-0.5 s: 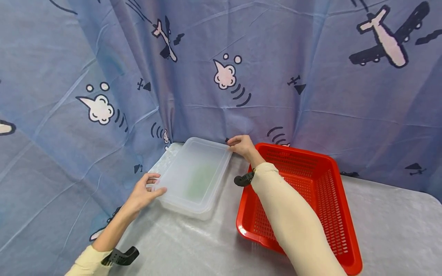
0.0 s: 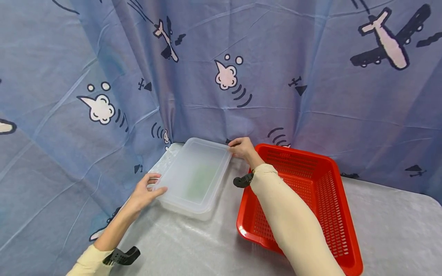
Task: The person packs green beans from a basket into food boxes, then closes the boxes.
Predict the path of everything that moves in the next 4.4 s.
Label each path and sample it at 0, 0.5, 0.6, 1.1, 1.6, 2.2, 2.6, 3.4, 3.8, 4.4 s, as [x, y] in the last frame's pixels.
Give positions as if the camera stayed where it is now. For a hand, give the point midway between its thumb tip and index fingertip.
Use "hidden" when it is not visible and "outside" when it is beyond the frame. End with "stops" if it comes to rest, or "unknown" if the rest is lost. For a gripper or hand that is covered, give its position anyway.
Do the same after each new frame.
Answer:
left hand: [172, 182] [172, 181] [173, 181] [172, 180] [173, 179] [172, 179] [173, 181] [173, 181] [184, 166] [190, 155]

